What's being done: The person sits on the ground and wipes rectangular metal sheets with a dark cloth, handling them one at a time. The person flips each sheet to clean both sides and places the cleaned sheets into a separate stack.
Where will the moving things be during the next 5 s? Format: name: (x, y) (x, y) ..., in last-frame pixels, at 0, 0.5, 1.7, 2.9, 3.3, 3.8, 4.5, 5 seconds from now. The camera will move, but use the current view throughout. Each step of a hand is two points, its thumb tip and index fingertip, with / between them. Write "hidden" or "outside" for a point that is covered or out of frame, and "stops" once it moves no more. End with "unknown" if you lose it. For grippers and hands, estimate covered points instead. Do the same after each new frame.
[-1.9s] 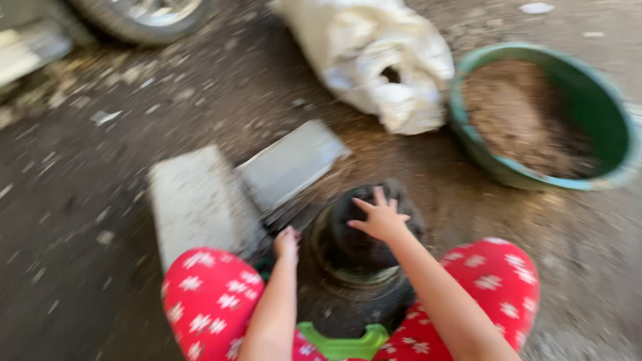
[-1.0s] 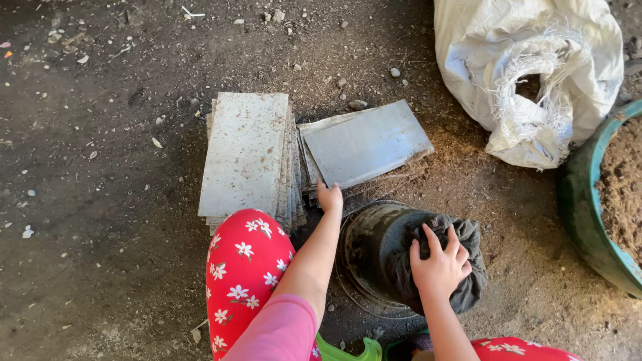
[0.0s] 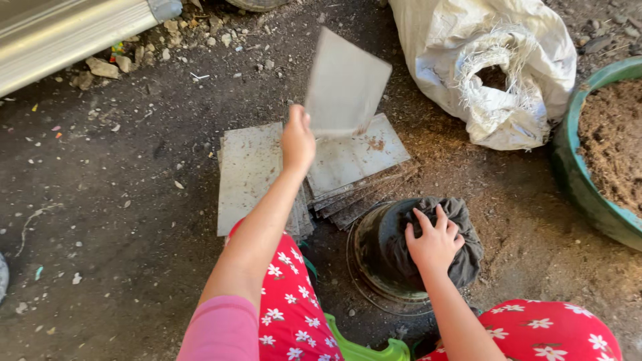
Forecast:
rectangular metal sheet: (344, 85) (361, 152) (353, 153) (414, 244) (430, 243) (409, 239) (406, 234) (423, 250)
dark cloth: (437, 243) (439, 242) (452, 227) (533, 225) (376, 226) (543, 247) (513, 242) (551, 213)
left hand: (307, 118)/(305, 115) (340, 152)/(330, 146) (312, 161)/(311, 157) (351, 242)/(353, 238) (341, 237)/(349, 233) (344, 233)/(351, 232) (341, 233)/(348, 232) (378, 284)/(380, 285)
right hand: (410, 225)/(418, 210) (412, 225)/(420, 210) (461, 216)/(465, 196) (513, 202)/(518, 187) (354, 231)/(347, 215) (511, 219)/(509, 204) (489, 243)/(484, 225) (563, 203)/(567, 177)

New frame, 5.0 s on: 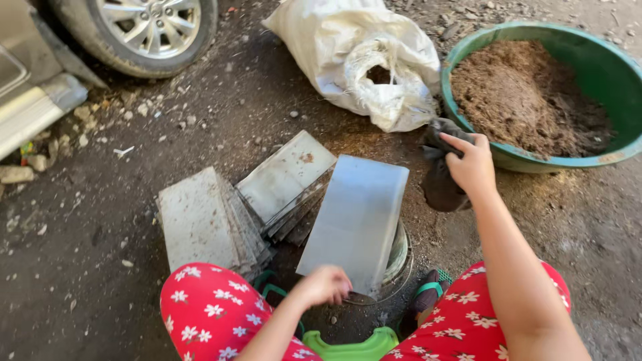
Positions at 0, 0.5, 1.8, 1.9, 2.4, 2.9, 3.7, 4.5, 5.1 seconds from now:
rectangular metal sheet: (355, 225) (355, 225) (354, 241) (352, 245) (356, 253) (351, 235) (357, 230) (363, 228) (372, 182)
dark cloth: (447, 166) (394, 143) (411, 165) (376, 180) (377, 213) (403, 171) (468, 181) (455, 174) (312, 185)
left hand: (345, 282)/(347, 282) (371, 132)/(397, 130) (298, 226)/(290, 229) (294, 237)/(290, 241) (299, 248)/(299, 252) (289, 250)/(290, 253) (290, 246)/(292, 250) (292, 231)/(293, 235) (283, 203)/(284, 197)
right hand: (451, 156)/(445, 135) (398, 163)/(384, 140) (385, 175)/(374, 159) (352, 200)/(344, 184) (358, 223)/(349, 206) (387, 183)/(379, 169) (438, 184)/(432, 171) (424, 162)/(420, 154) (303, 194)/(281, 178)

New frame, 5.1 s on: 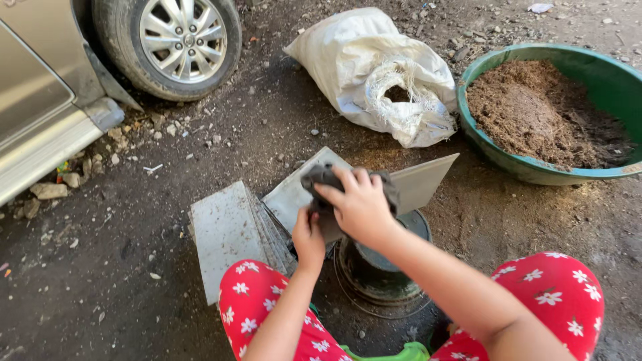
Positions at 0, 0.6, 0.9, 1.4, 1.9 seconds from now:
rectangular metal sheet: (401, 193) (376, 204) (373, 206) (393, 175) (377, 202)
dark cloth: (351, 193) (468, 186) (432, 210) (491, 124) (434, 145)
left hand: (315, 213)/(316, 208) (316, 229)/(313, 231) (312, 227)/(311, 227) (339, 225)/(324, 219) (361, 151)/(361, 141)
right hand: (342, 202)/(321, 187) (475, 168)/(467, 150) (440, 180)/(440, 165) (455, 119)/(449, 107) (402, 143)/(394, 132)

